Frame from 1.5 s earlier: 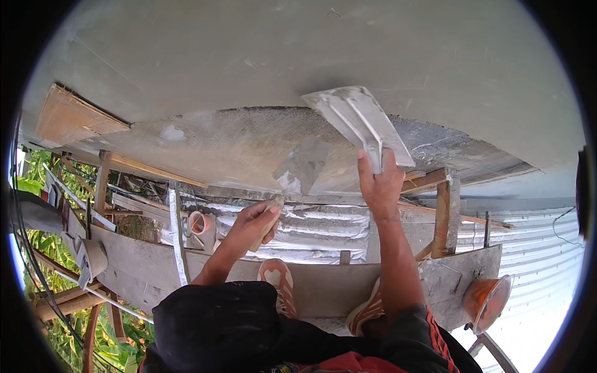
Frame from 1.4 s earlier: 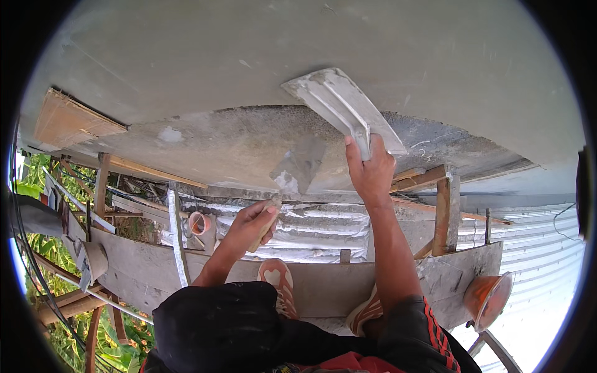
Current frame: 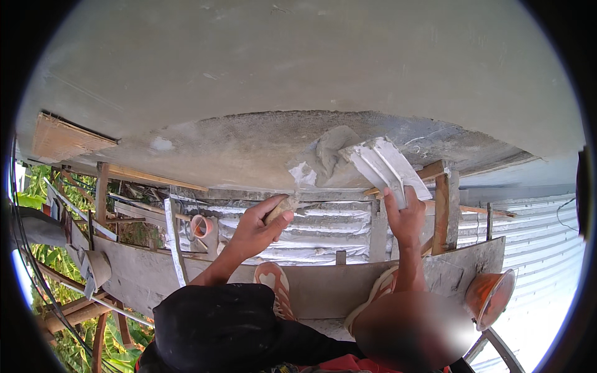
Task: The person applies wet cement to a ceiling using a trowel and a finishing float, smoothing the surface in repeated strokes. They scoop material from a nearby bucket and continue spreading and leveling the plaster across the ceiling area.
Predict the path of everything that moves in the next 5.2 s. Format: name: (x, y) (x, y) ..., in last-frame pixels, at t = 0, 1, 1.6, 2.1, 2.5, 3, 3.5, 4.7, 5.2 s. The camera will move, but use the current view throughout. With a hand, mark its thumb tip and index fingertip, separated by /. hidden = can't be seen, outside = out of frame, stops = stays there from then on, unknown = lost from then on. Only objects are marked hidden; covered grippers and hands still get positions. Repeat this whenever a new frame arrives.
wooden-handled masonry trowel: (304, 173) (312, 163) (316, 172) (320, 161) (310, 162) (301, 174) (328, 175) (339, 187) (314, 193)
white rectangular finishing float: (386, 172) (422, 129) (415, 165) (455, 137) (454, 128) (482, 142) (393, 180) (470, 144) (470, 128)
left hand: (291, 215)/(291, 201) (296, 196)/(296, 192) (301, 209)/(298, 197) (303, 197)/(305, 196) (294, 193)/(295, 191) (286, 202)/(289, 205) (313, 210)/(307, 199) (323, 200)/(308, 212) (292, 209)/(285, 217)
right hand: (387, 191)/(398, 190) (414, 146)/(421, 152) (408, 181)/(417, 185) (432, 153)/(437, 159) (430, 144)/(435, 150) (465, 154)/(460, 157) (393, 194)/(404, 201) (446, 154)/(447, 159) (448, 144)/(448, 147)

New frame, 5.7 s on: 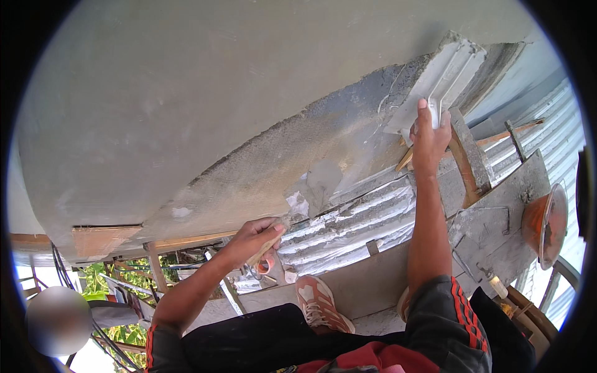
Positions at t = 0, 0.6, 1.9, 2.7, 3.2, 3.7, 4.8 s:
wooden-handled masonry trowel: (298, 202) (291, 198) (297, 173) (287, 214) (289, 214) (286, 217) (276, 182)
white rectangular finishing float: (438, 86) (409, 63) (385, 201) (307, 120) (341, 120) (326, 145) (356, 203)
left hand: (282, 225)/(285, 233) (274, 222)/(278, 230) (281, 200)/(285, 201) (275, 233)/(274, 245) (275, 234)/(274, 246) (274, 236)/(275, 247) (263, 214)/(269, 215)
right hand: (414, 103)/(417, 112) (400, 81)/(406, 89) (385, 198)/(375, 193) (317, 142)/(335, 140) (330, 142)/(346, 141) (319, 170)/(327, 164) (360, 208)/(356, 210)

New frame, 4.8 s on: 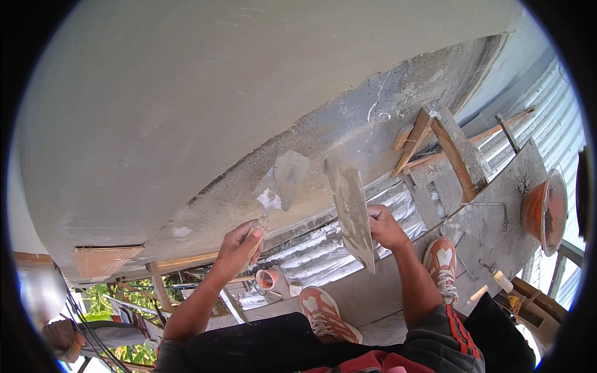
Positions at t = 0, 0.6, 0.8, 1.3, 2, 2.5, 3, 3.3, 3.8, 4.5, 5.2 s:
wooden-handled masonry trowel: (271, 198) (280, 220) (281, 220) (278, 227) (271, 238) (272, 238) (280, 236) (284, 236) (285, 239) (291, 232) (297, 233)
white rectangular finishing float: (351, 213) (340, 122) (310, 133) (343, 162) (290, 159) (358, 154) (408, 88) (424, 90) (432, 61) (408, 83) (418, 74)
left hand: (260, 230)/(266, 231) (268, 244)/(269, 253) (269, 244)/(270, 252) (267, 248)/(269, 256) (258, 257)/(260, 266) (259, 258)/(263, 266) (269, 255)/(269, 267) (274, 255)/(271, 268) (276, 257)/(272, 270) (278, 253)/(275, 266) (283, 252)/(282, 264)
right hand: (355, 217)/(352, 220) (332, 144)/(344, 146) (320, 154)/(336, 151) (344, 164)/(325, 161) (295, 158)/(273, 160) (347, 167)/(348, 167) (419, 104)/(438, 94) (428, 104)/(447, 98) (440, 80)/(458, 74) (419, 97)/(439, 84) (434, 87)/(451, 74)

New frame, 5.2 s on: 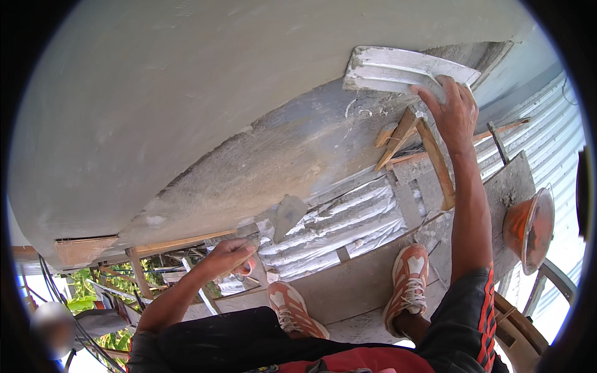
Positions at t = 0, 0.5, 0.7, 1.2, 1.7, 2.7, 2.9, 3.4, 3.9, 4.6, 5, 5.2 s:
wooden-handled masonry trowel: (268, 228) (278, 216) (275, 197) (291, 181) (267, 203) (210, 156) (206, 167) (199, 178) (187, 180) (179, 188) stops
white rectangular finishing float: (409, 73) (461, 56) (462, 104) (356, 187) (391, 157) (309, 109) (337, 102) (317, 137) (256, 144) (260, 150) (330, 142) (313, 120)
left hand: (252, 246)/(252, 258) (260, 239)/(260, 248) (260, 224)/(262, 220) (274, 216)/(271, 206) (234, 239)/(235, 234) (169, 260)/(209, 227) (169, 267)/(206, 236) (161, 269)/(202, 243) (155, 268)/(195, 243) (147, 279)/(189, 253) (146, 292)/(189, 254) (150, 297)/(195, 257)
right hand: (425, 88)/(446, 76) (463, 76)/(481, 84) (457, 117)/(465, 119) (369, 204)/(379, 181) (391, 163)/(378, 156) (304, 130)/(321, 136) (324, 124)/(335, 134) (324, 139)/(301, 136) (266, 148)/(248, 150) (266, 152)/(248, 158) (313, 152)/(316, 155) (304, 136)/(314, 140)

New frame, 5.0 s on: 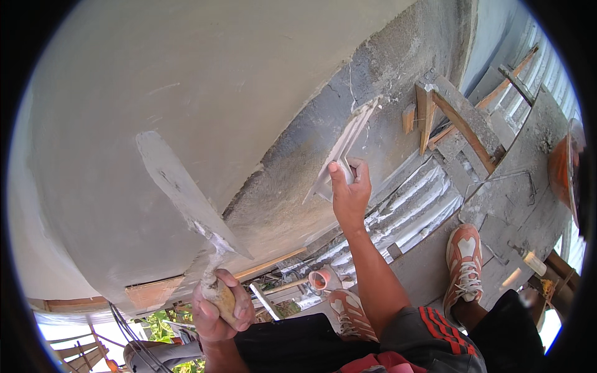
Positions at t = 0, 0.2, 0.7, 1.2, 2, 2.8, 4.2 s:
wooden-handled masonry trowel: (210, 233) (212, 232) (208, 236) (226, 206) (250, 192) (193, 190) (198, 195)
white rectangular finishing float: (341, 151) (318, 137) (334, 127) (358, 129) (316, 209) (333, 109) (319, 112)
left hand: (195, 307)/(230, 278) (198, 310)/(235, 279) (195, 310)/(232, 281) (219, 283)/(237, 253) (265, 260)/(249, 232) (220, 263)/(213, 233) (219, 275)/(216, 239)
right hand: (327, 166)/(335, 167) (313, 155)/(327, 154) (323, 146)/(336, 147) (351, 143)/(357, 142) (339, 224)/(338, 207) (329, 123)/(338, 127) (323, 140)/(340, 131)

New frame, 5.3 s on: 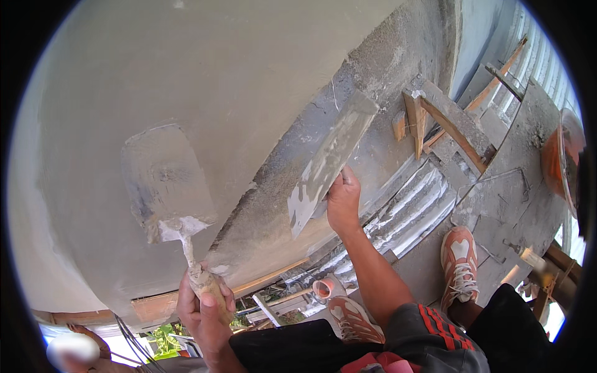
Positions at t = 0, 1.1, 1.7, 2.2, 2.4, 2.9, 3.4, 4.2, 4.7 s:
wooden-handled masonry trowel: (181, 224) (183, 235) (188, 231) (195, 230) (194, 228) (183, 225) (161, 239) (266, 223) (329, 228)
white rectangular finishing float: (332, 163) (341, 144) (332, 137) (336, 128) (283, 173) (286, 210) (300, 229) (433, 118) (431, 137)
left hand: (204, 294)/(200, 260) (203, 299)/(202, 269) (209, 299)/(206, 266) (213, 297)/(212, 266) (211, 297)/(211, 265) (204, 298)/(205, 263) (190, 307)/(188, 273) (256, 283)/(286, 257) (303, 273)/(335, 272)
right hand: (322, 170)/(317, 167) (332, 160)/(341, 161) (326, 156)/(341, 154) (329, 148)/(345, 143) (297, 187)/(309, 173) (297, 224)/(306, 206) (304, 231)/(300, 229) (371, 173)/(349, 165) (414, 163)/(392, 141)

